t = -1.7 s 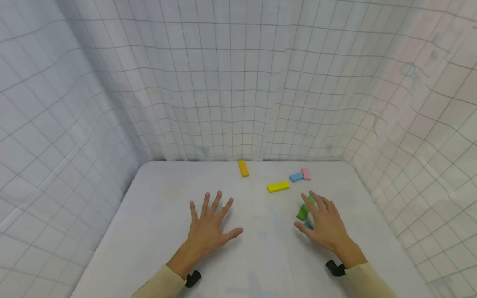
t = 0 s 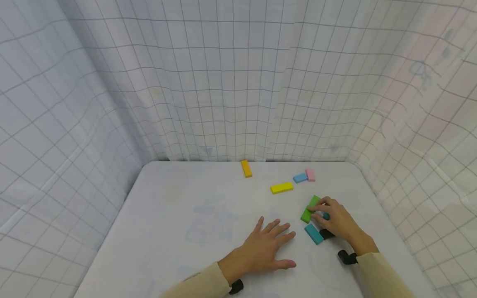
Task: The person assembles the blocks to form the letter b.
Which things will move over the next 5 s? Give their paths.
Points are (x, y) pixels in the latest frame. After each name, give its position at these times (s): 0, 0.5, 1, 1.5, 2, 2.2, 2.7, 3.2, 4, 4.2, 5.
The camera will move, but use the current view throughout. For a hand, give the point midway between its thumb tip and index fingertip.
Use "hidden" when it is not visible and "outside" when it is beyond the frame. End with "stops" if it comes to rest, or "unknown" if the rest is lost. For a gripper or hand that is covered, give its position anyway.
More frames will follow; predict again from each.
teal block: (314, 234) (314, 234) (315, 234) (307, 236) (291, 235) (282, 234) (261, 232) (249, 234) (246, 236) stops
left hand: (288, 247) (303, 253) (310, 252) (300, 251) (282, 250) (273, 248) (250, 244) (238, 244) (237, 244) stops

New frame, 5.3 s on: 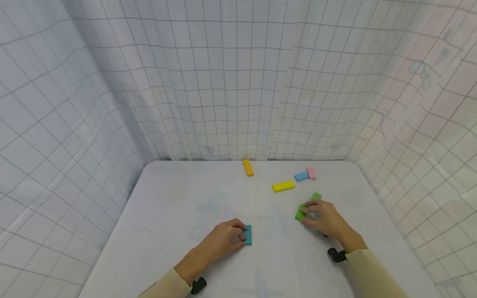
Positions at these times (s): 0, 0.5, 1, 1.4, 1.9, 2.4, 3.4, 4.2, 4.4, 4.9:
green block: (301, 213) (292, 210) (281, 209) (274, 208) (265, 209) (254, 211) (246, 217) stops
right hand: (294, 216) (284, 214) (274, 213) (267, 213) (258, 213) (246, 214) (241, 219) stops

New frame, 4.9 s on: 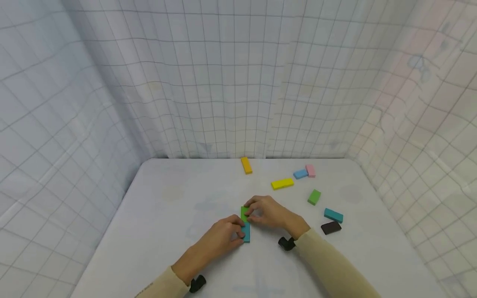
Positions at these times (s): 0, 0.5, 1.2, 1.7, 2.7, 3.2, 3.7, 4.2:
right hand: (240, 217) (239, 218) (241, 217) (254, 193) (270, 186) stops

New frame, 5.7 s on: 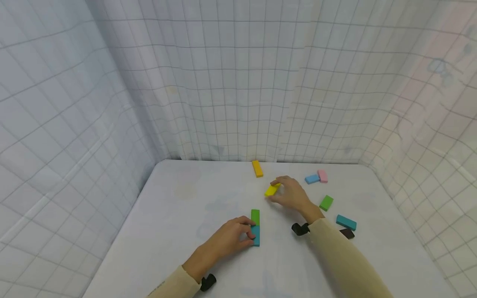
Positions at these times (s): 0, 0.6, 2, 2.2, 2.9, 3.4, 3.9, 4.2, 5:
yellow block: (273, 190) (264, 192) (257, 197) stops
right hand: (262, 191) (254, 196) (248, 198) (249, 199) (247, 201) (247, 201) (247, 202) (247, 202) (248, 195)

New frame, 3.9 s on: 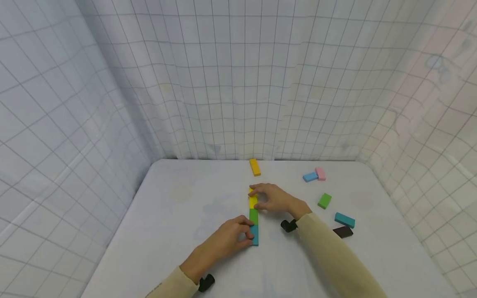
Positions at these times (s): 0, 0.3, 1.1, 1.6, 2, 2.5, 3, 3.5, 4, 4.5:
orange block: (255, 167) (255, 167) (255, 167) (255, 167) (254, 168) (254, 171) (254, 174) (253, 176) (254, 177) (253, 179)
right hand: (244, 201) (244, 201) (245, 194) (249, 180) (255, 178) (254, 180) (246, 186) (245, 188) stops

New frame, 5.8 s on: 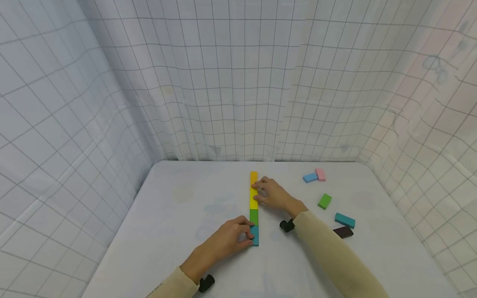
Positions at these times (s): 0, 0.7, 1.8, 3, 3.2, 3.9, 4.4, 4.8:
light blue block: (310, 177) (310, 177) (310, 177) (305, 184) (305, 185) (303, 186) (298, 189) (291, 192)
right hand: (245, 192) (250, 188) (287, 179) (293, 185) (294, 185) (292, 187) (286, 189) (279, 192)

